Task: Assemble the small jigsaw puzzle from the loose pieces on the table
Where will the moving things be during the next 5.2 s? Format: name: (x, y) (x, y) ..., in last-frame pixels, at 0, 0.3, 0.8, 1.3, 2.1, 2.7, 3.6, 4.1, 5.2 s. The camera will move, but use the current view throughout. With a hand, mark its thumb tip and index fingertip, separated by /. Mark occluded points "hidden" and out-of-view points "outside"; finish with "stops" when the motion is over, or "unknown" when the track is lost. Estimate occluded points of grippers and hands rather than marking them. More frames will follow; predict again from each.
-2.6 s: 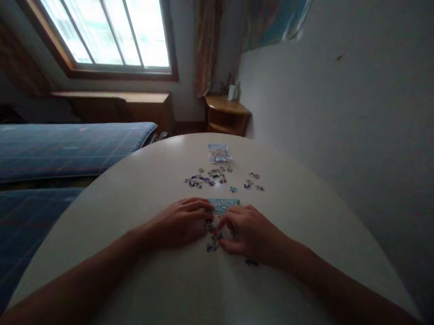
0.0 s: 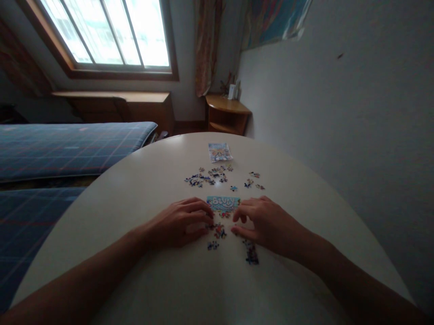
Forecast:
left hand: (208, 232)/(215, 227) (211, 247)/(221, 224) (207, 247)/(218, 223) (194, 201)/(201, 185) (193, 198)/(195, 185) (197, 203)/(198, 183) (196, 199)/(198, 180) (197, 196)/(199, 181) (196, 201)/(199, 201)
right hand: (234, 228)/(235, 224) (238, 234)/(239, 228) (233, 214)/(241, 217) (239, 188)/(238, 187) stops

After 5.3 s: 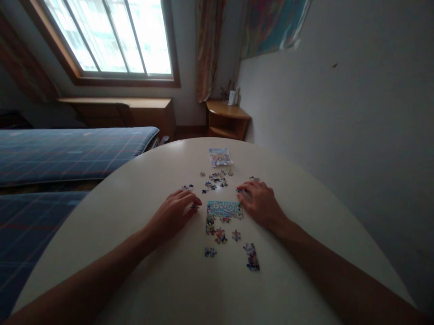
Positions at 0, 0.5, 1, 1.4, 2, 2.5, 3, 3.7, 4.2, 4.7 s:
dark multicolored puzzle piece: (199, 207) (203, 211) (212, 222) (211, 227) (212, 238) stops
left hand: (196, 206)/(200, 207) (201, 209)/(201, 208) (213, 223)/(209, 218) (211, 230)/(213, 226) (206, 241)/(208, 243) (207, 241)/(208, 245) (207, 240)/(209, 244) (206, 240)/(208, 246) (203, 225)/(207, 217) (207, 233)/(216, 216)
right hand: (240, 194)/(237, 190) (244, 191)/(237, 189) (217, 231)/(218, 223) (217, 232)/(218, 227) (217, 242)/(218, 237) (217, 243)/(219, 238) (216, 243)/(219, 240) (217, 242)/(218, 240) (218, 242)/(220, 243) (215, 255)/(216, 249)

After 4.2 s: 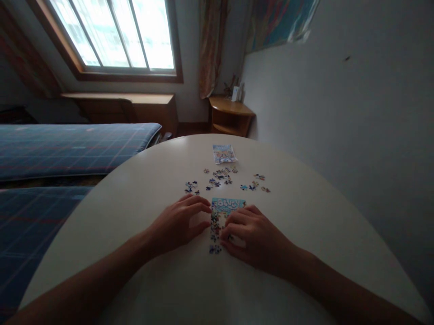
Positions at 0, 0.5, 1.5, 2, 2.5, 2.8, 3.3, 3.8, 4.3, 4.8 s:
left hand: (207, 222)/(212, 215) (211, 231)/(221, 214) (213, 233)/(220, 221) (213, 233)/(219, 223) (213, 234)/(220, 222) (213, 234)/(220, 222) (212, 239)/(221, 219) (211, 238)/(221, 221) (210, 230)/(220, 222) (210, 234)/(220, 220)
right hand: (222, 240)/(224, 241) (219, 253)/(221, 247) (220, 249)/(219, 245) (219, 248)/(219, 243) (219, 246)/(220, 242) (219, 245)/(219, 247) (218, 250)/(222, 252) (219, 247)/(224, 250) (233, 214)/(231, 215) (238, 201)/(235, 200)

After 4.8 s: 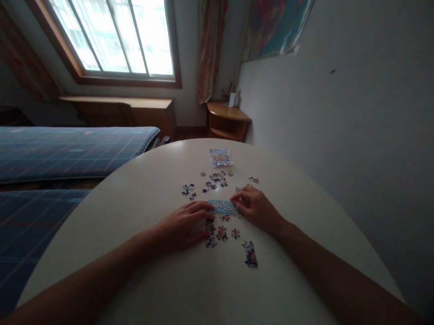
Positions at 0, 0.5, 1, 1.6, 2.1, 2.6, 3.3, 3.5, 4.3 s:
dark blue puzzle piece: hidden hidden hidden hidden (208, 183) (208, 182) (207, 188) (211, 201) (220, 217)
left hand: (206, 234)/(215, 220) (206, 234)/(215, 220) (206, 232)/(215, 220) (205, 201)/(209, 191) (208, 184)/(205, 181) (205, 183)/(208, 182) (206, 190)/(206, 187) (208, 202)/(210, 201) (219, 216)/(217, 217)
right hand: (233, 202)/(230, 202) (233, 202)/(230, 202) (233, 202)/(230, 203) (233, 202)/(230, 203) (233, 202)/(230, 203) (233, 202)/(230, 203) (233, 202)/(230, 202) (233, 200)/(230, 201) (221, 224)/(223, 219)

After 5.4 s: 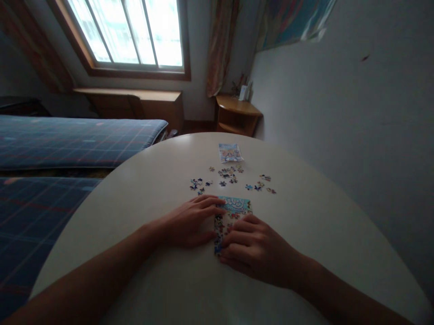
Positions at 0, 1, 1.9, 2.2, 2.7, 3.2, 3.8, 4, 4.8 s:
right hand: (220, 255)/(230, 258) (220, 250)/(229, 256) (221, 250)/(229, 256) (221, 251)/(227, 254) (248, 198)/(255, 208) (280, 177)/(272, 175) (265, 186)/(258, 178) stops

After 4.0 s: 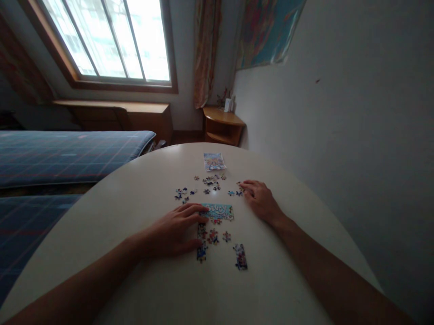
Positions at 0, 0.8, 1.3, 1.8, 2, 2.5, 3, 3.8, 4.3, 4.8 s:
pale multicolored puzzle piece: hidden hidden (217, 177) (217, 177) (218, 178) (220, 184) (212, 219) (203, 267) stops
right hand: (246, 190)/(239, 184) (245, 191)/(239, 186) (242, 190)/(237, 185) (220, 179)/(217, 175) (219, 179)/(218, 176) (221, 184)/(222, 184) (216, 222)/(212, 216) (206, 273)/(207, 262) (206, 274)/(208, 267) (205, 272)/(208, 266)

